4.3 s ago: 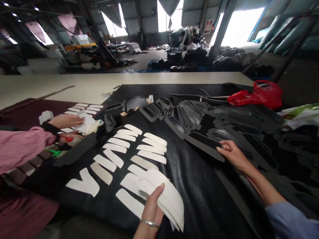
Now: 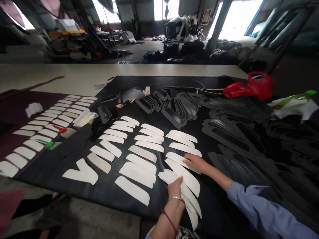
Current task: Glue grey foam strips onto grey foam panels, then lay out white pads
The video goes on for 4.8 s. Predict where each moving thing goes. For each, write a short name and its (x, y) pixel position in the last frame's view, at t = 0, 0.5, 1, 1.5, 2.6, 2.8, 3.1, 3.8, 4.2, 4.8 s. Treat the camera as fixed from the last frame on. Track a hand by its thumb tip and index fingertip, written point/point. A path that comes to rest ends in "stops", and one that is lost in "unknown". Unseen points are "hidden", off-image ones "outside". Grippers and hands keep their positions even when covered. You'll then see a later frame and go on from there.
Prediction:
stack of white pads: (183, 194) (186, 202) (180, 211) (172, 223) (170, 216) (171, 216) (170, 215) (171, 215) (171, 215) (166, 217)
white pad: (182, 161) (183, 154) stops
white pad: hidden (180, 173) (183, 164) stops
white pad: hidden hidden (179, 183) (181, 183) (176, 181) (176, 181) (175, 180) (176, 170) (175, 172) (179, 174)
white pad: hidden hidden hidden hidden (183, 203) (183, 203) (183, 203) (183, 203) (183, 203) (172, 198)
left hand: (182, 176)/(180, 176) (182, 183)/(179, 185) unknown
right hand: (184, 160)/(187, 164) (181, 169)/(183, 170) (181, 184)/(180, 182) (180, 181)/(180, 181) (179, 185)/(181, 180) (178, 189)/(180, 181) (177, 186)/(178, 180) (178, 176)/(180, 173) (178, 178)/(178, 174) (180, 206)/(178, 200)

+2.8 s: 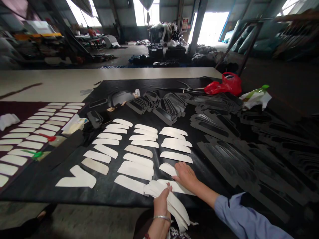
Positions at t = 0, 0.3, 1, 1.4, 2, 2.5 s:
stack of white pads: (170, 201) (170, 201) (172, 201) (172, 201) (168, 204) (159, 211)
white pad: (172, 171) (171, 171) (171, 162) (171, 163) (175, 164) (175, 164)
white pad: (180, 187) (180, 187) (180, 187) (180, 187) (170, 186) (172, 185)
left hand: (170, 186)/(168, 183) (170, 187)/(168, 183) (170, 186)/(168, 184) (171, 187)/(169, 184) (168, 187)/(166, 186) (156, 195)/(157, 191)
right hand: (175, 177)/(176, 170) (174, 174)/(174, 170) (174, 166)/(175, 163) (173, 168)/(173, 164) (178, 190)/(176, 186) (180, 191)/(177, 184)

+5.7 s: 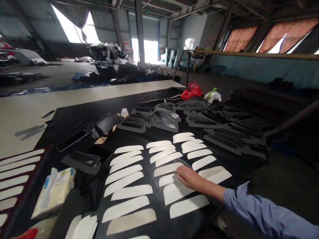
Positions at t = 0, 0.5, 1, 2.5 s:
right hand: (177, 175)/(176, 176) (182, 139)/(181, 138) (171, 146)/(169, 146) (161, 153)/(158, 142)

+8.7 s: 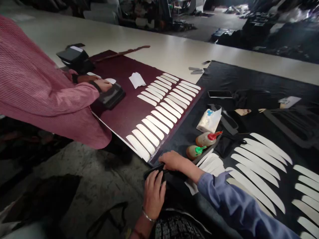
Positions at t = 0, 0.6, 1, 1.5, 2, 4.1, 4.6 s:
grey foam panel: (159, 173) (159, 171) (159, 169) (161, 165) (162, 169) (178, 171) (172, 179)
grey foam panel: (228, 121) (228, 121) (228, 121) (228, 121) (228, 121) (234, 118) (298, 136)
left hand: (162, 183)/(163, 174) (164, 182)/(166, 173) (163, 181)/(165, 174) (173, 174)/(168, 159) (173, 171)/(170, 156) (176, 178)/(172, 164) (179, 184)/(178, 165)
right hand: (165, 169)/(160, 167) (152, 161)/(151, 147) (154, 160)/(155, 145) (157, 157)/(154, 146) (178, 142)/(176, 134) (244, 118)/(246, 123) outside

